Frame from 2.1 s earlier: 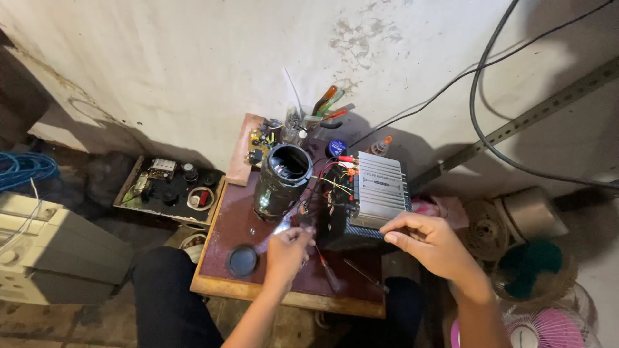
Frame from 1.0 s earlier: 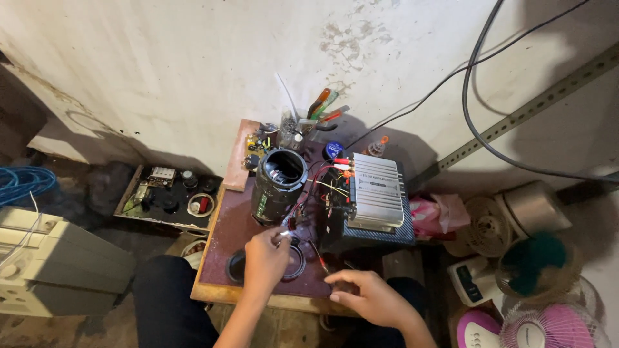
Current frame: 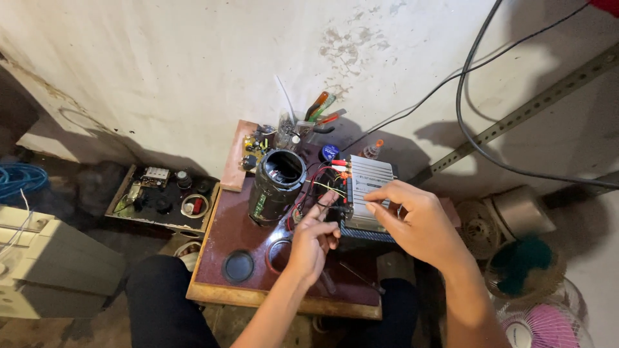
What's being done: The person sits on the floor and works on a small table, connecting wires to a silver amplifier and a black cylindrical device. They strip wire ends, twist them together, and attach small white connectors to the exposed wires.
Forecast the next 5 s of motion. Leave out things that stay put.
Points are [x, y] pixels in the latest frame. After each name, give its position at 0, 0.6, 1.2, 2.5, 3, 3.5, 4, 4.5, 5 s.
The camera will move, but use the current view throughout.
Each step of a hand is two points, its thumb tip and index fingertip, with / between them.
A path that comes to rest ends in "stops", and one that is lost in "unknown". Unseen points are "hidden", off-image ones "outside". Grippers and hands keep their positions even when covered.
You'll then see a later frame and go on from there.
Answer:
left hand: [335, 227]/[333, 193] [320, 224]/[324, 192] [317, 226]/[323, 216] [352, 223]/[333, 209] [364, 206]/[342, 189] [364, 206]/[343, 190] [364, 205]/[343, 190] [364, 206]/[344, 192] [366, 209]/[339, 193]
right hand: [374, 205]/[363, 199] [332, 199]/[343, 206] [328, 179]/[336, 188] [340, 173]/[339, 175] [340, 175]/[340, 177] [341, 176]/[339, 178] [342, 178]/[339, 180] stops

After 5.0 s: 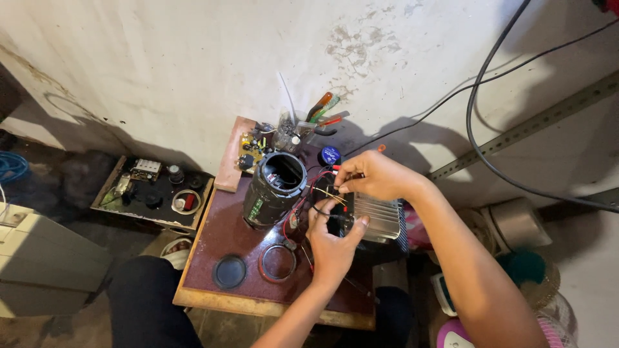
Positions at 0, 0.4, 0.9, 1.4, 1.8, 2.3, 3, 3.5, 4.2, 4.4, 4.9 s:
left hand: [366, 220]/[338, 201] [364, 218]/[343, 197] [364, 220]/[342, 199] [364, 221]/[342, 201] [366, 222]/[343, 201] [365, 224]/[340, 201] [364, 222]/[345, 203] [366, 222]/[344, 202] [365, 223]/[339, 198] [365, 223]/[338, 198] [303, 261]/[306, 249]
right hand: [340, 189]/[336, 190] [342, 185]/[339, 187] [340, 187]/[337, 185] [341, 188]/[337, 189] [341, 189]/[337, 192] [341, 189]/[338, 189] [339, 188]/[337, 191] [339, 191]/[339, 192] [341, 188]/[337, 188] [341, 188]/[338, 187] [361, 201]/[356, 198]

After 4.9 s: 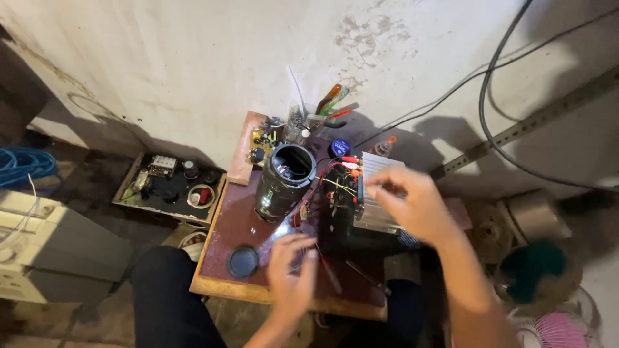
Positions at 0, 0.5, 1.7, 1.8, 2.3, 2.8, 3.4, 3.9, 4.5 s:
small grey lever connector with orange tabs: hidden hidden [309, 221] [309, 220] [304, 219] [306, 228] [302, 233] [295, 229] [301, 231]
small white lever connector with orange tabs: hidden hidden [318, 217] [319, 218] [314, 218] [313, 225] [312, 232] [304, 230] hidden
left hand: [312, 251]/[315, 240] [303, 246]/[301, 220] [316, 227]/[313, 211] [317, 227]/[313, 209] [314, 234]/[308, 208] [313, 236]/[308, 223] [307, 238]/[303, 223] [301, 236]/[298, 217] [305, 238]/[303, 217]
right hand: [369, 191]/[364, 188] [332, 309]/[328, 306] [319, 329]/[317, 323] [319, 329]/[317, 323] [325, 311]/[318, 309] [319, 282]/[313, 278] [317, 238]/[314, 221] [313, 233]/[310, 216] [313, 227]/[308, 219]

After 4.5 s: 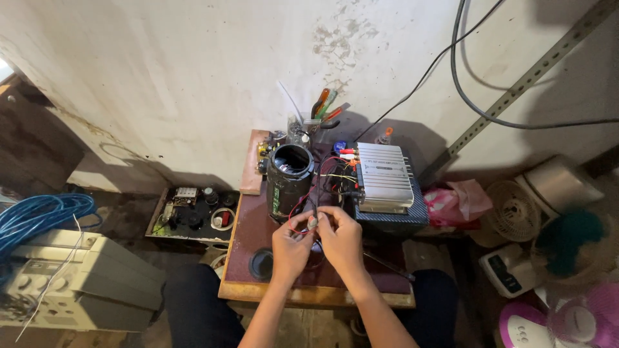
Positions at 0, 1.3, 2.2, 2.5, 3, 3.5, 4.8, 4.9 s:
small grey lever connector with orange tabs: [311, 223] [306, 231] [304, 230] [306, 228] [309, 224] [312, 221] [320, 214] [319, 214]
small white lever connector with orange tabs: hidden [312, 224] [320, 214] [322, 212] [320, 208] [321, 219] [335, 214] [334, 214]
left hand: [316, 230]/[312, 211] [316, 231]/[311, 213] [322, 225]/[315, 215] [307, 223]/[313, 212] [307, 217]/[310, 220] [307, 232]/[302, 212] [322, 219]/[322, 211] [320, 219]/[322, 211]
right hand: [321, 218]/[316, 211] [318, 228]/[318, 225] [313, 220]/[322, 215] [318, 213]/[321, 210] [320, 207]/[314, 216] [327, 212]/[315, 208] [332, 220]/[337, 209] [332, 220]/[338, 208]

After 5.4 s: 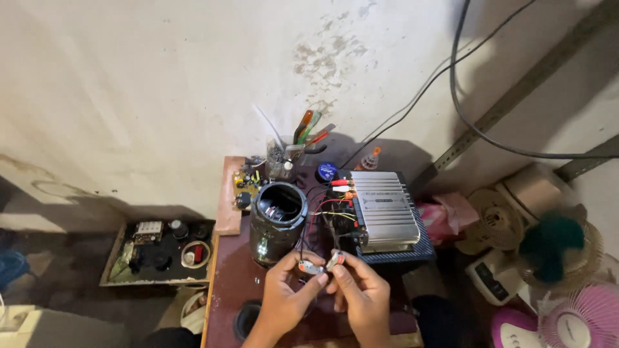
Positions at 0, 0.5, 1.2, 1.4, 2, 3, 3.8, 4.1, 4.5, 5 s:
small white lever connector with orange tabs: [336, 261] [334, 264] [329, 268] [326, 270] [325, 268] stops
right hand: [338, 268]/[335, 253] [337, 270]/[334, 253] [337, 264]/[328, 256] [332, 257]/[328, 262] [333, 253]/[329, 258] [331, 273]/[332, 268] [333, 270]/[333, 272] [333, 270]/[332, 271] [327, 273]/[329, 259] [339, 264]/[337, 258]

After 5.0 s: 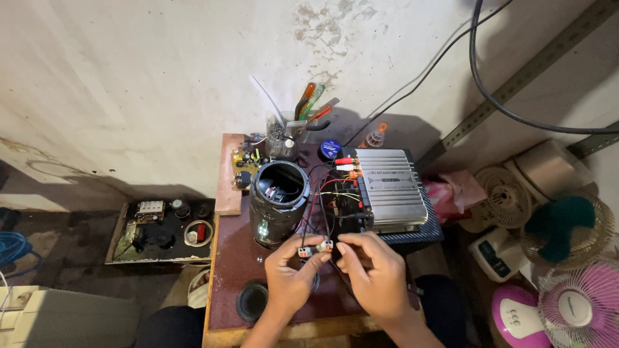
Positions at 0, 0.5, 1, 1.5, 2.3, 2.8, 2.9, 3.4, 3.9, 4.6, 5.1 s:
right hand: [342, 247]/[340, 241] [333, 240]/[331, 245] [333, 240]/[331, 248] [332, 239]/[329, 243] [328, 249]/[328, 247] [343, 239]/[331, 232] [342, 239]/[328, 231] [328, 238]/[320, 229] [332, 236]/[325, 230] [328, 233]/[321, 227] [330, 248]/[328, 241]

